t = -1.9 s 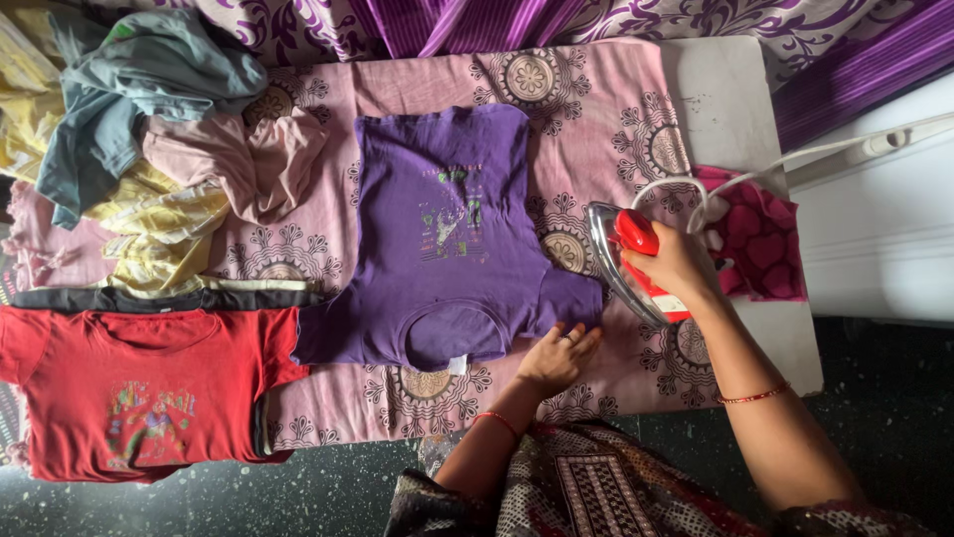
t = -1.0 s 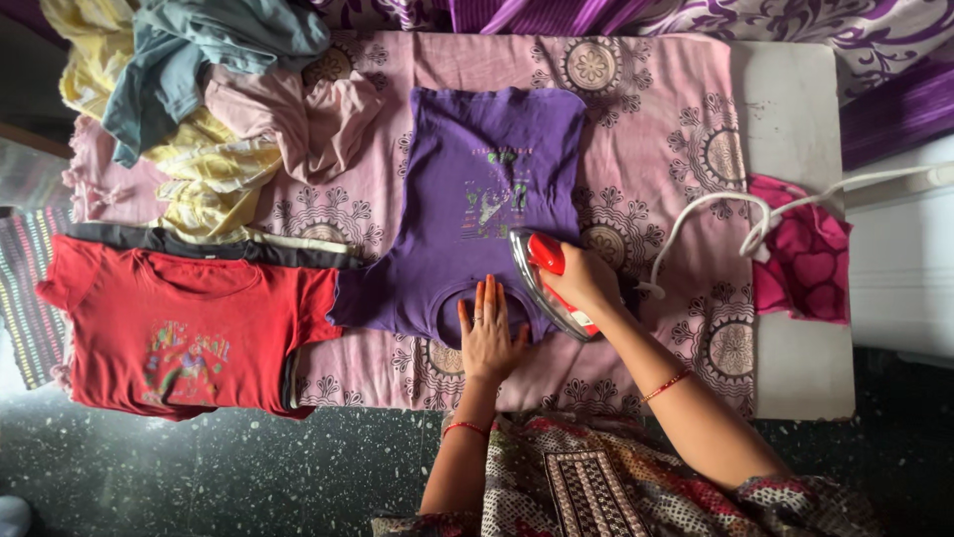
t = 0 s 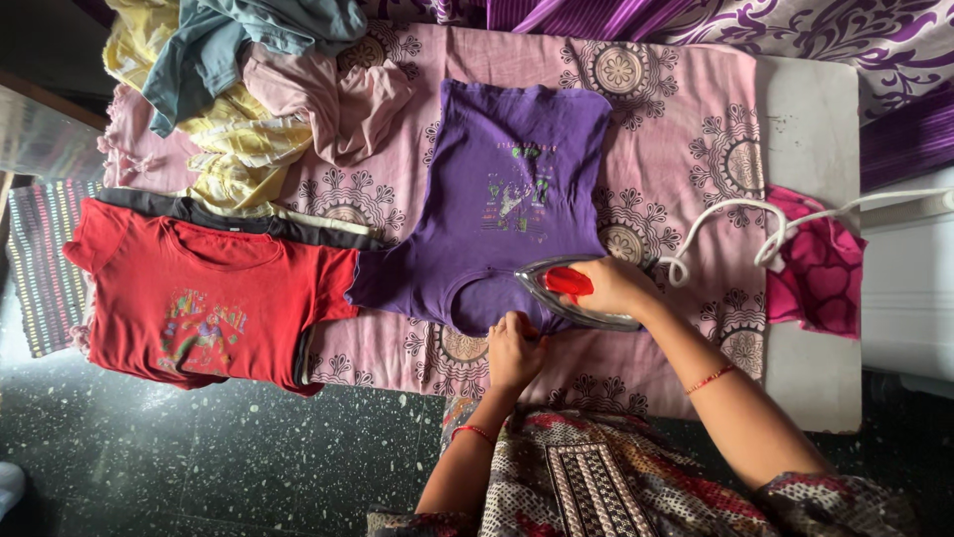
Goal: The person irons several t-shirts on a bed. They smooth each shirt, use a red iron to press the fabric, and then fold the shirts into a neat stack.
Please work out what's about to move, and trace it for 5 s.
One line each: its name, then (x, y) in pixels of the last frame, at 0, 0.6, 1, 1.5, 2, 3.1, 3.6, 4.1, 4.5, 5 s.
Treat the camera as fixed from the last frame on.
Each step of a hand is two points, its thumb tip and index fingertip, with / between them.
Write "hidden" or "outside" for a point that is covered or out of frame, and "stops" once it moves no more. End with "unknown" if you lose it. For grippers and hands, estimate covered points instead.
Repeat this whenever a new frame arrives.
red iron: (578, 291) (605, 307) (602, 285) (575, 207) (586, 184) (612, 154) (608, 140) (600, 130) (557, 156) (575, 136)
purple t-shirt: (514, 212) (509, 211) (503, 204) (505, 203) (505, 203) (519, 180) (510, 201) (507, 180) stops
left hand: (540, 339)/(527, 325) (485, 314)/(478, 302) (478, 291)/(478, 278) (510, 240)/(497, 200) (530, 189)/(522, 147) (621, 77)/(628, 77) (624, 85)/(618, 92) (549, 107)/(552, 88) (472, 102)/(469, 70) (466, 101)/(459, 72)
right hand: (566, 300)/(569, 280) (602, 324)/(585, 302) (583, 275)/(588, 266) (570, 179)/(577, 186) (588, 153)/(591, 162) (611, 135)/(609, 142) (600, 126)/(608, 128) (599, 105)/(605, 114) (551, 135)/(553, 139) (565, 117)/(579, 121)

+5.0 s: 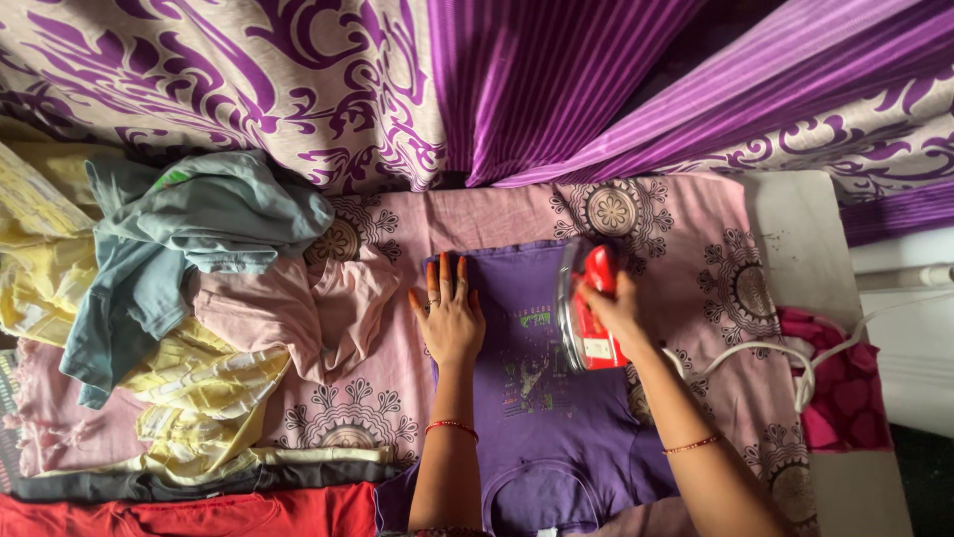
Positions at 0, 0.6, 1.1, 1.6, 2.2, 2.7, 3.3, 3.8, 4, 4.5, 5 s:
red iron: (595, 304) (557, 311) (520, 333) (525, 323) (538, 300) (580, 281) (612, 307) (630, 329) (632, 303) (618, 353) (608, 395)
left hand: (472, 289)/(460, 257) (495, 319)/(472, 286) (449, 353)/(424, 325) (447, 352)/(433, 324) (485, 316)/(470, 279) (489, 301)/(467, 267) (485, 305)/(464, 270) (566, 368)/(544, 327) (569, 382)/(549, 340) (550, 403)/(527, 366) (549, 450)/(525, 414)
right hand: (581, 286)/(594, 285) (549, 308)/(554, 288) (508, 332)/(509, 301) (513, 313)/(517, 288) (528, 289)/(533, 265) (575, 269)/(584, 252) (610, 293)/(618, 280) (627, 315)/(638, 305) (637, 289)/(643, 279) (609, 325)/(620, 323) (598, 372)/(611, 372)

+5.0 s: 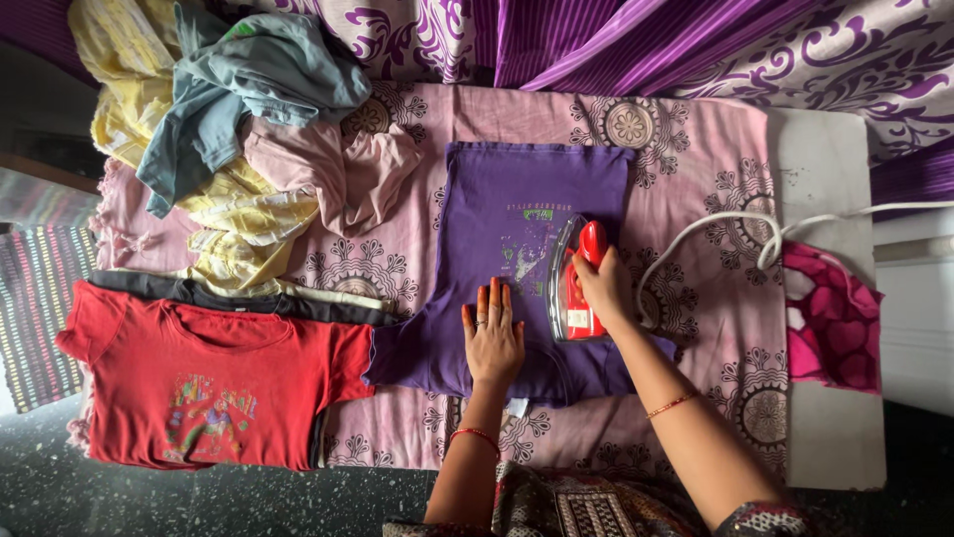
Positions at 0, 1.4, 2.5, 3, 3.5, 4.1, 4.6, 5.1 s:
red iron: (580, 279) (626, 266) (641, 350) (513, 325) (477, 311) (473, 305) (480, 280) (489, 253)
left hand: (519, 320)/(501, 284) (565, 336)/(547, 295) (526, 339)/(507, 301) (440, 340)/(419, 303) (434, 338)/(403, 305) (436, 340)/(404, 306) (432, 352)/(418, 305) (440, 330)/(426, 290)
right hand: (573, 255)/(587, 260) (625, 237)/(636, 241) (625, 331)/(642, 329) (491, 321)/(500, 296) (464, 311)/(469, 292) (461, 303)/(469, 285) (465, 272)/(484, 257) (469, 240)/(487, 219)

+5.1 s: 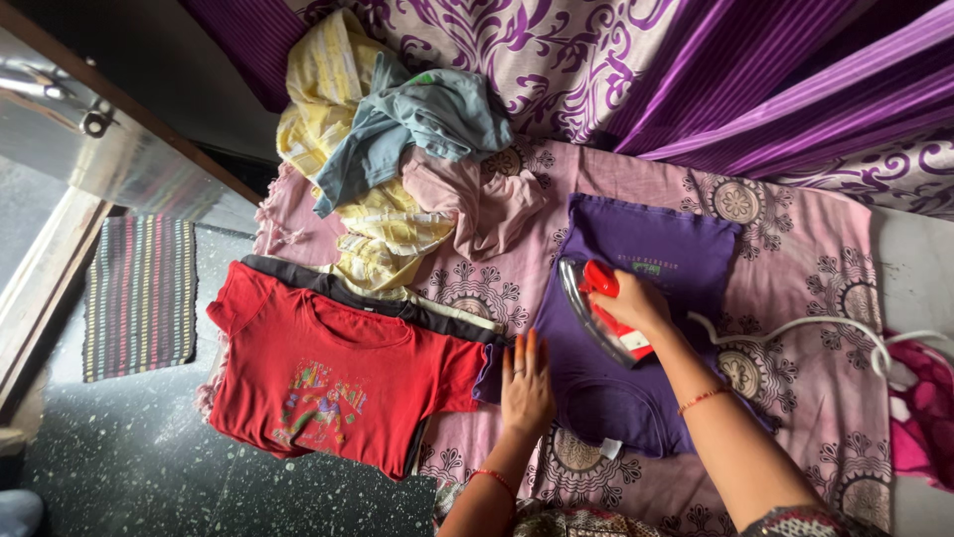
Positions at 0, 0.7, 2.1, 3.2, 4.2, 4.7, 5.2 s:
red iron: (605, 312) (608, 266) (625, 282) (665, 294) (689, 286) (689, 373) (716, 444)
left hand: (545, 377)/(540, 336) (574, 363)/(559, 320) (576, 334)/(561, 295) (600, 341)/(588, 300) (623, 359)/(610, 314) (619, 367)/(607, 321) (559, 401)/(534, 362)
right hand: (590, 297)/(606, 281) (599, 249)/(611, 238) (615, 261)/(638, 258) (659, 273)/(671, 278) (684, 264)/(698, 268) (682, 353)/(696, 357) (708, 437)/(716, 419)

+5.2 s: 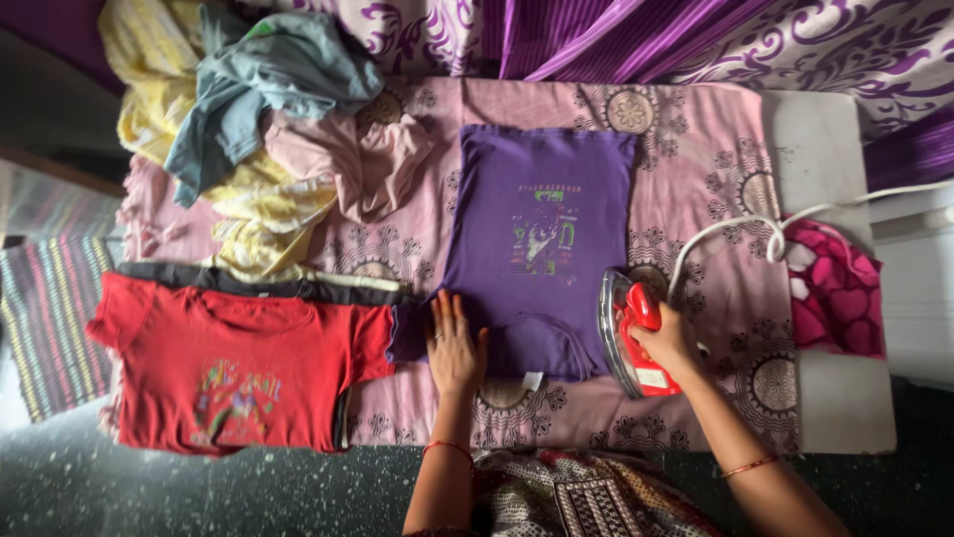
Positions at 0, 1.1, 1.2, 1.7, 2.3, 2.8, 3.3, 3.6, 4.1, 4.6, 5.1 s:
red iron: (638, 334) (507, 342) (532, 332) (619, 320) (659, 340) (717, 342) (721, 233) (718, 246) (718, 278) (730, 259) (730, 259)
left hand: (483, 327)/(451, 294) (393, 343)/(379, 321) (414, 345)/(393, 303) (531, 339)/(514, 293) (534, 336)/(516, 292) (605, 352)/(596, 298) (608, 348)/(596, 299) (603, 350)/(594, 304) (607, 350)/(594, 303) (561, 378)/(546, 328) (473, 360)/(478, 335)
right hand: (629, 329)/(636, 311) (502, 346)/(508, 329) (527, 327)/(531, 310) (616, 308)/(630, 293) (653, 328)/(669, 317) (706, 324)/(735, 331) (713, 237)/(733, 229) (708, 261)/(721, 260) (674, 288)/(716, 284) (635, 325)/(674, 313) (608, 366)/(608, 346)

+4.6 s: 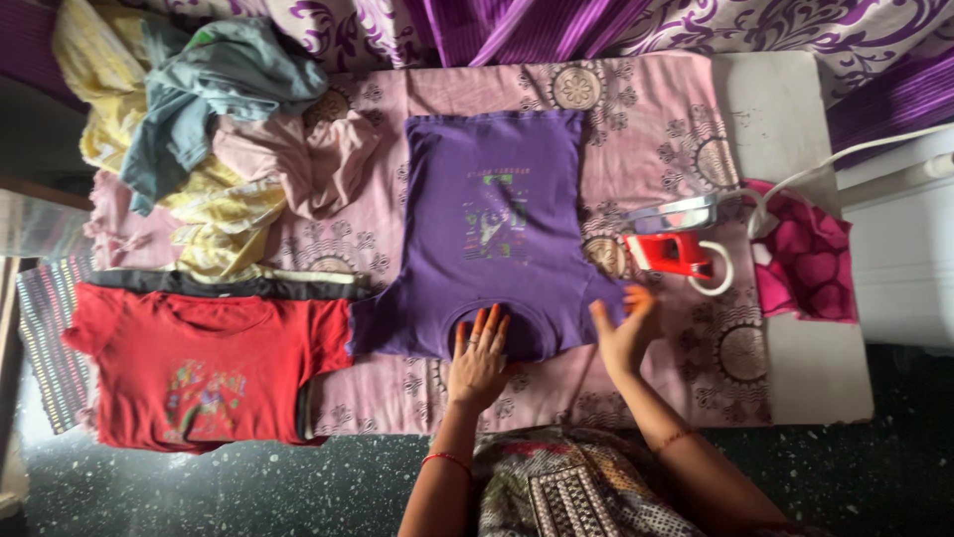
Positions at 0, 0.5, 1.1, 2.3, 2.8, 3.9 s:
purple t-shirt: (492, 239) (495, 244) (460, 228) (473, 222) (479, 209) (479, 209)
left hand: (520, 363)/(502, 315) (433, 352)/(437, 327) (385, 309)/(388, 296) (386, 129)/(385, 123) (470, 180)/(460, 144) (548, 192)/(544, 149)
right hand: (591, 305)/(628, 289) (565, 348)/(563, 328) (580, 297)/(576, 282) (548, 110)/(550, 106) (487, 162)/(514, 119) (579, 141)/(599, 113)

